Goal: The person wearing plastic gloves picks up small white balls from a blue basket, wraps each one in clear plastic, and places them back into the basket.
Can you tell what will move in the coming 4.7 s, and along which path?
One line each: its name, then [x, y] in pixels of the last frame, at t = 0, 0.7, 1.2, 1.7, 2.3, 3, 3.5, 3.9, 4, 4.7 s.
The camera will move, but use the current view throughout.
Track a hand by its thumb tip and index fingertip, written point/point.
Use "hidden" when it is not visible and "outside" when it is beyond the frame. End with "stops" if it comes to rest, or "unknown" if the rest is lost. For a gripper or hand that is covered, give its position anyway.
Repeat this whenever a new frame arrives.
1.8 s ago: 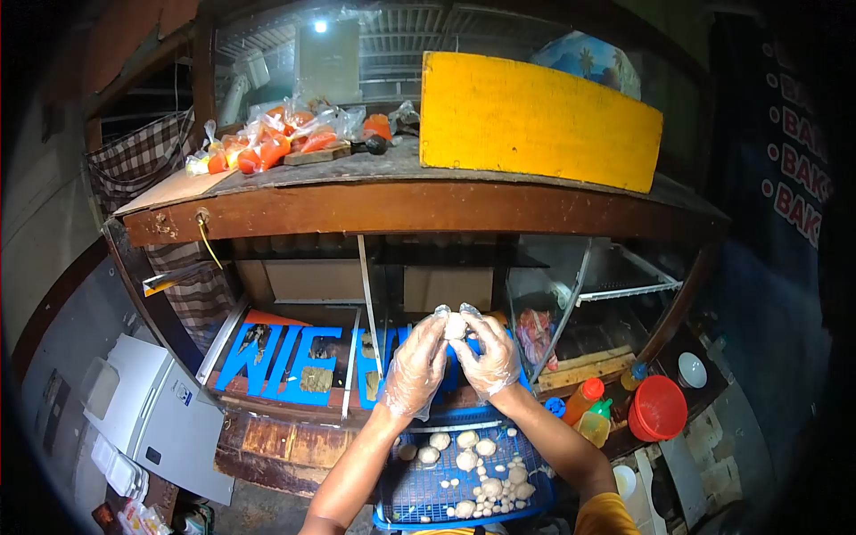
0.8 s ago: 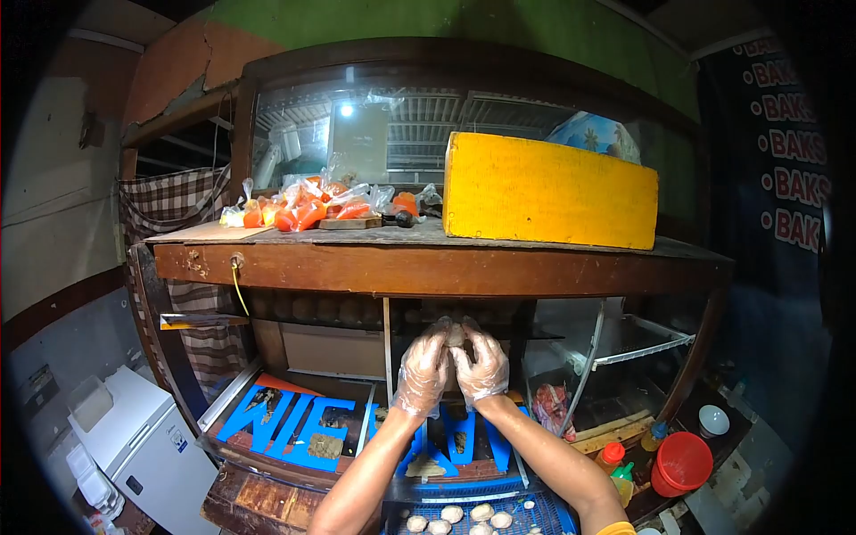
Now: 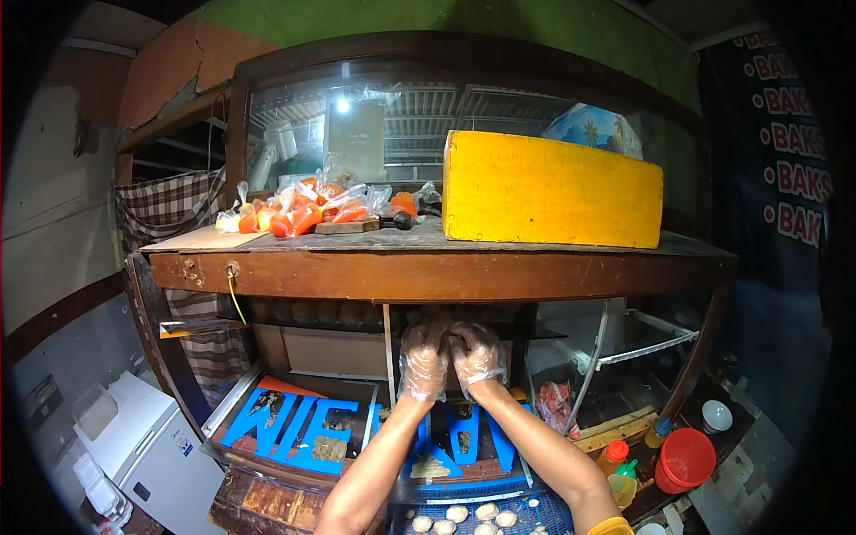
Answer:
large white meatball: [486, 530] [486, 530] [486, 530] [486, 530] [488, 529] [491, 528] [490, 532] [489, 532] [487, 530] [482, 491]
left hand: [439, 337]/[443, 321] [455, 370]/[456, 360] [474, 416]/[474, 403] [477, 469]/[479, 458] [483, 518]/[485, 508] outside/[485, 522] outside/[487, 519] outside/[492, 519] outside/[487, 522] [475, 506]/[474, 478]
right hand: [452, 338]/[455, 331] [464, 368]/[462, 359] [482, 414]/[482, 403] [487, 469]/[490, 457] [490, 520]/[491, 508] [498, 534]/[495, 517] [499, 533]/[497, 523] outside/[492, 523] outside/[494, 522] [482, 503]/[492, 480]

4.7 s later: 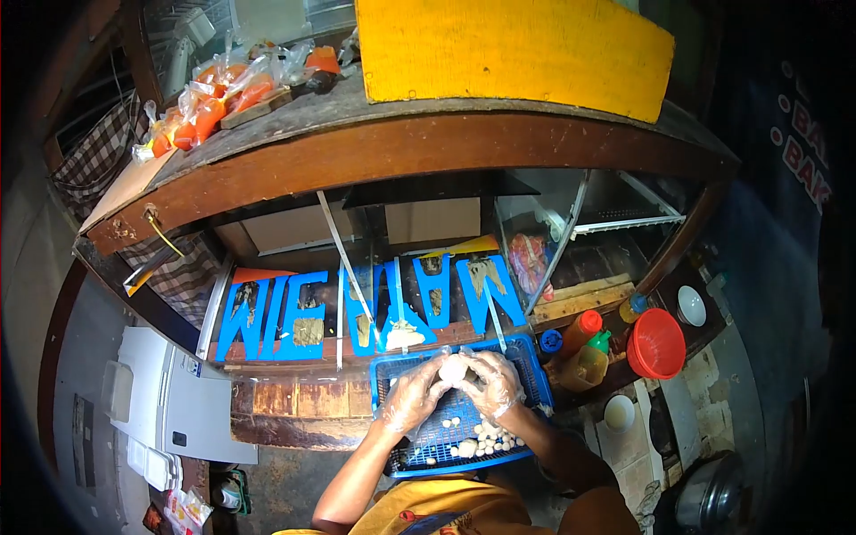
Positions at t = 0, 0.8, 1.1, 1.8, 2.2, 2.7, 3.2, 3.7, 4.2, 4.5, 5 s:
large white meatball: [453, 369] [434, 308] [425, 288] [414, 230] [408, 210] [406, 203] hidden hidden hidden hidden hidden
left hand: [448, 385]/[444, 356] [430, 322]/[422, 288] [426, 298]/[415, 261] [417, 236]/[406, 209] [407, 219]/[398, 192] [403, 211]/[399, 186] [411, 219]/[410, 203] [422, 285]/[420, 271] [435, 340]/[434, 325] [435, 362]/[438, 350] [459, 390]/[465, 377]
right hand: [455, 381]/[462, 356] [442, 318]/[449, 292] [434, 294]/[441, 268] [425, 233]/[432, 213] [419, 212]/[424, 193] [416, 210]/[413, 193] [422, 220]/[417, 203] [435, 273]/[430, 263] [454, 327]/[453, 318] [466, 358]/[466, 348] [487, 383]/[489, 375]

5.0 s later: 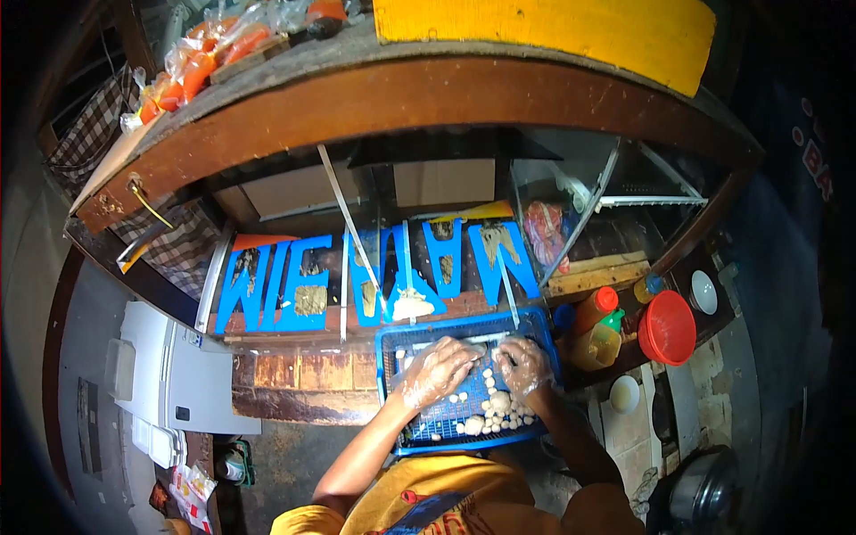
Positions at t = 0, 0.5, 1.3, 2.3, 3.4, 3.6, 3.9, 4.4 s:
large white meatball: [501, 356] [501, 355] [503, 357] [493, 369] [457, 278] [452, 252] [444, 219] [434, 178]
left hand: [470, 366]/[477, 353] [487, 370]/[495, 352] [497, 368]/[500, 347] [488, 380]/[491, 357] [449, 297]/[443, 265] [446, 270]/[438, 240] [437, 235]/[429, 204] [427, 197]/[421, 165]
right hand: [499, 359]/[501, 350] [505, 368]/[514, 345] [499, 362]/[502, 344] [493, 379]/[499, 355] [458, 296]/[468, 261] [453, 272]/[462, 236] [445, 238]/[456, 200] [434, 194]/[446, 169]

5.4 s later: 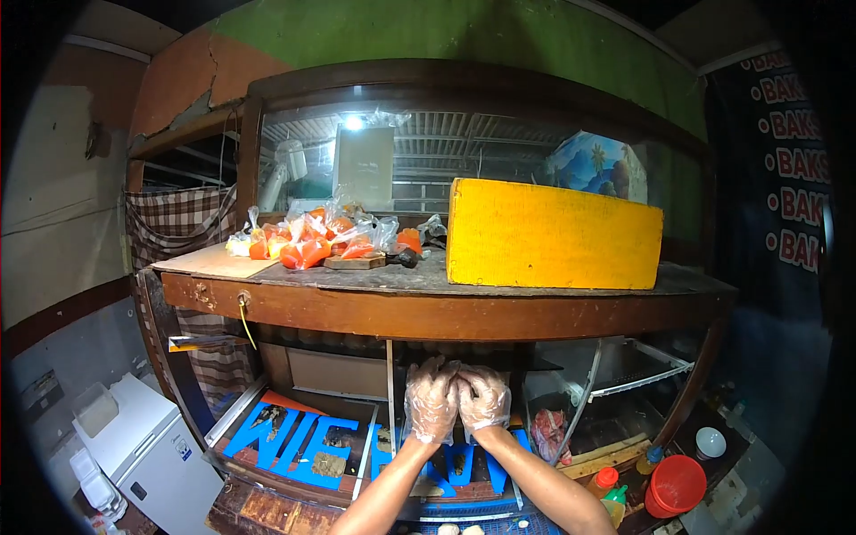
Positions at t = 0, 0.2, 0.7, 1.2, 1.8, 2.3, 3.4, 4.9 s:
large white meatball: [473, 531] [473, 531] [473, 531] [473, 531] hidden hidden outside [481, 503]
left hand: [454, 382]/[455, 366] [455, 390]/[455, 376] [477, 443]/[479, 428] [487, 490]/[492, 478] [486, 521]/[492, 512] outside/[484, 527] outside/[470, 526] [473, 517]/[475, 493]
right hand: [461, 380]/[461, 374] [464, 390]/[465, 381] [487, 437]/[486, 427] [492, 492]/[496, 478] [486, 525]/[494, 511] outside/[491, 529] outside/[482, 530] [484, 513]/[493, 490]

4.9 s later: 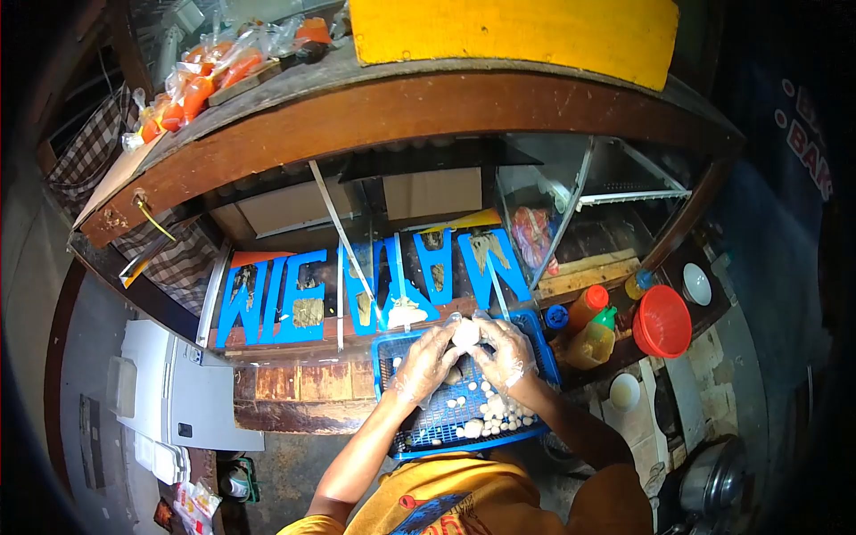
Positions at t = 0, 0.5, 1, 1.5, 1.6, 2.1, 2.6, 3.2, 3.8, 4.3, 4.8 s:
large white meatball: [465, 334] [450, 295] [432, 268] [411, 224] [410, 215] [404, 187] [397, 176] hidden hidden hidden hidden
left hand: [459, 353]/[457, 323] [447, 315]/[440, 280] [431, 284]/[420, 251] [411, 237]/[398, 211] [409, 226]/[396, 202] [403, 198]/[393, 174] [393, 186]/[386, 166] [398, 193]/[395, 185] [430, 251]/[424, 230] [436, 310]/[434, 288] [441, 351]/[437, 334]
right hand: [471, 348]/[476, 319] [458, 309]/[461, 278] [443, 279]/[449, 247] [421, 231]/[432, 205] [418, 221]/[429, 196] [412, 191]/[425, 170] [409, 183]/[414, 168] [408, 192]/[404, 181] [439, 250]/[434, 233] [444, 313]/[441, 290] [449, 352]/[445, 332]

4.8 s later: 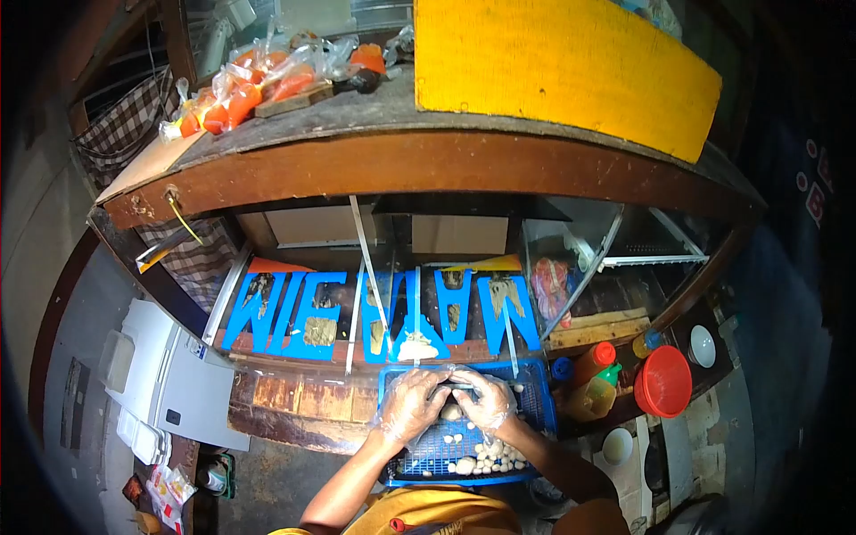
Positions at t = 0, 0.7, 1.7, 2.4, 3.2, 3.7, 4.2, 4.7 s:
large white meatball: [451, 412] [454, 411] [454, 416] [462, 406] [467, 362] [469, 331] [458, 289] [445, 238]
left hand: [449, 391]/[447, 374] [447, 420]/[449, 400] [450, 422]/[449, 403] [457, 417]/[458, 393] [461, 379]/[458, 350] [459, 352]/[457, 325] [446, 314]/[444, 286] [435, 260]/[429, 228]
right hand: [455, 392]/[454, 373] [457, 419]/[456, 401] [456, 427]/[456, 410] [465, 416]/[469, 396] [467, 376]/[473, 351] [468, 349]/[479, 327] [458, 311]/[468, 288] [447, 256]/[456, 236]

